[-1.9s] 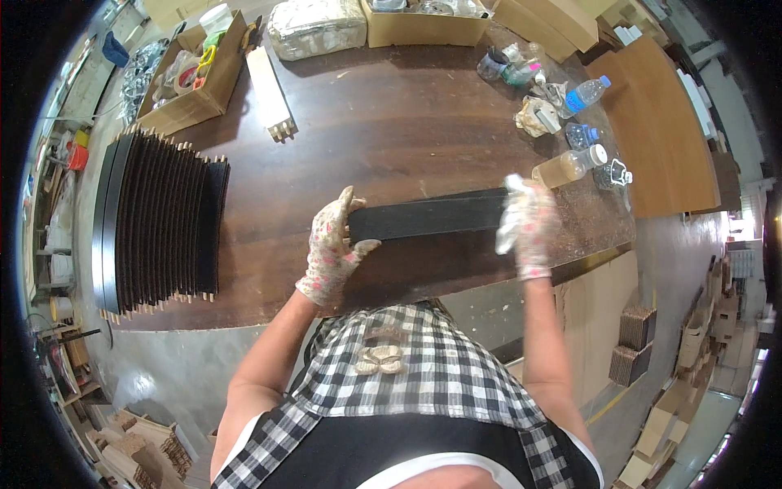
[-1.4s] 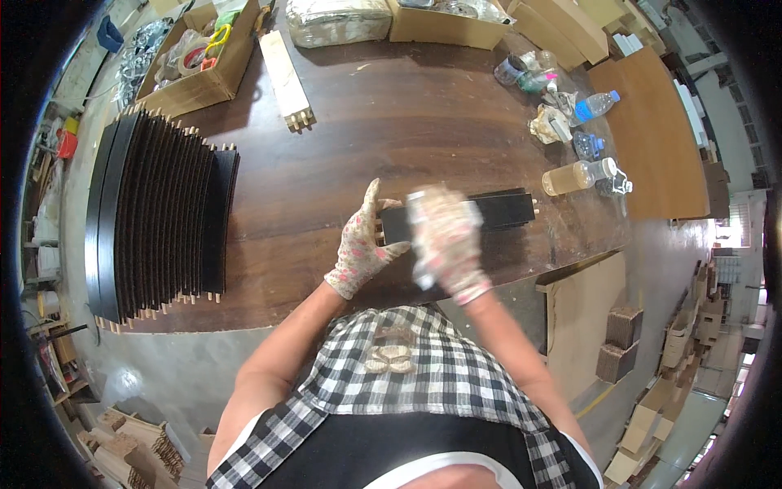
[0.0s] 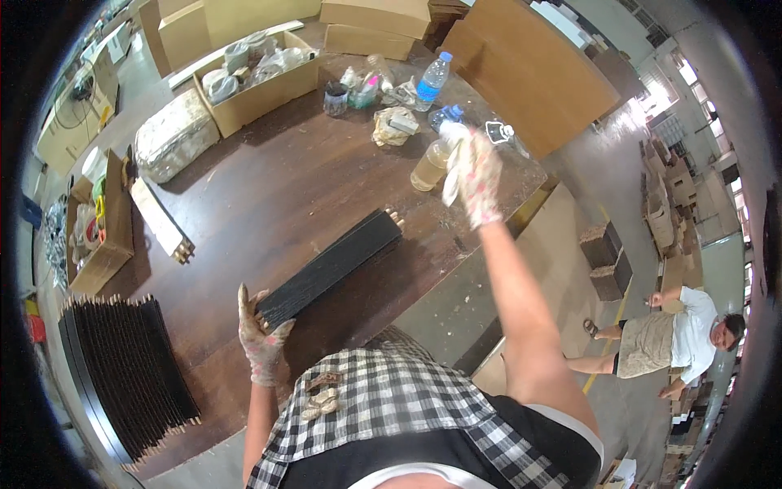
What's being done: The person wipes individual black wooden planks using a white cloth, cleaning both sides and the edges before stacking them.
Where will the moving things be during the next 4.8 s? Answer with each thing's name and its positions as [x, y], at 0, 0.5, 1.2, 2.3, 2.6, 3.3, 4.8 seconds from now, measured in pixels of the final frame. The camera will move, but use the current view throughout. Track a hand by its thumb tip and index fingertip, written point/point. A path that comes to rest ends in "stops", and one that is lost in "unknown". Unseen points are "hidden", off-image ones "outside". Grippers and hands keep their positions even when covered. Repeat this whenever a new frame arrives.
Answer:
white cloth: [453, 159] [477, 138] [444, 153] [309, 260] [286, 281] [386, 211] [338, 257]
left hand: [294, 319]/[243, 283] [294, 319]/[241, 284] [297, 316]/[247, 282] [310, 310]/[247, 280] [306, 317]/[248, 284] [299, 319]/[245, 284] [344, 287]/[318, 248]
right hand: [462, 141]/[456, 136] [472, 132]/[475, 128] [445, 141]/[450, 127] [308, 257]/[301, 223] [300, 265]/[294, 233] [386, 203]/[383, 195] [349, 233]/[338, 216]

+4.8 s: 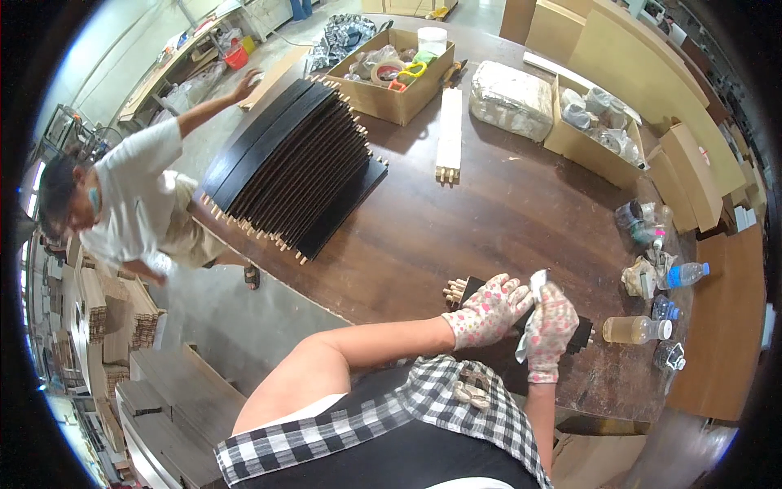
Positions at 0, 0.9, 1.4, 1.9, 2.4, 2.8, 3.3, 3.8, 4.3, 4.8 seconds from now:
white cloth: [533, 312] [535, 298] [581, 318] [523, 293] [604, 322] [611, 336] [594, 342] [532, 304] [538, 296] [581, 313]
black wooden plank with dowels: [523, 313] [531, 312] [525, 302] [520, 302] [533, 304] [559, 308] [547, 319] [524, 309] stops
left hand: [512, 332]/[531, 292] [502, 306]/[510, 297] [457, 302]/[471, 278] [461, 300]/[472, 286] [464, 295]/[470, 279] [458, 254]/[468, 241] [467, 303]/[477, 286] [457, 297]/[465, 286] [459, 304]/[470, 289] [457, 299]/[458, 285]
right hand: [557, 308]/[564, 290] [541, 304]/[559, 293] [600, 317]/[601, 303] [511, 288]/[520, 278] [614, 314]/[614, 303] [620, 318]/[621, 297] [602, 320]/[598, 315] [520, 311]/[528, 289] [524, 292]/[527, 293] [590, 297]/[598, 286]

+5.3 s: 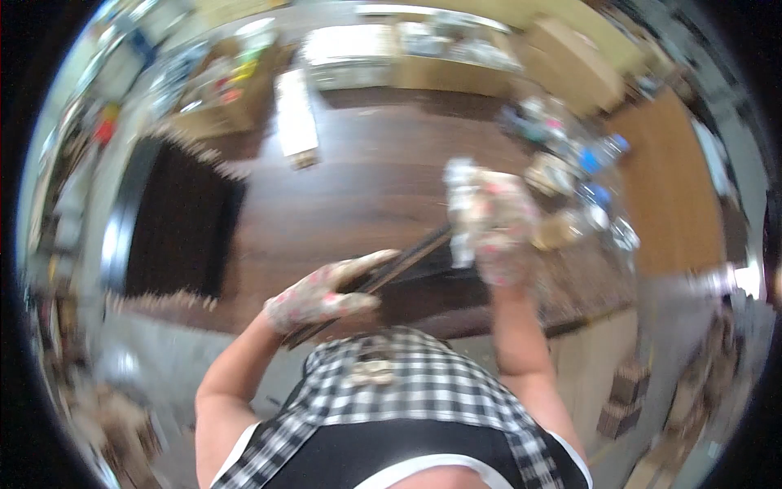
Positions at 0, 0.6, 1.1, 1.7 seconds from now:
white cloth: [462, 210] [491, 240] [429, 256] [437, 253]
black wooden plank with dowels: [379, 279] [226, 234] stops
left hand: [377, 311]/[383, 257] [242, 242]/[227, 221] [379, 292]/[362, 243] [382, 291]/[378, 252]
right hand: [475, 210]/[488, 177] [509, 225]/[502, 209] [430, 247]/[431, 228] [449, 244]/[451, 227]

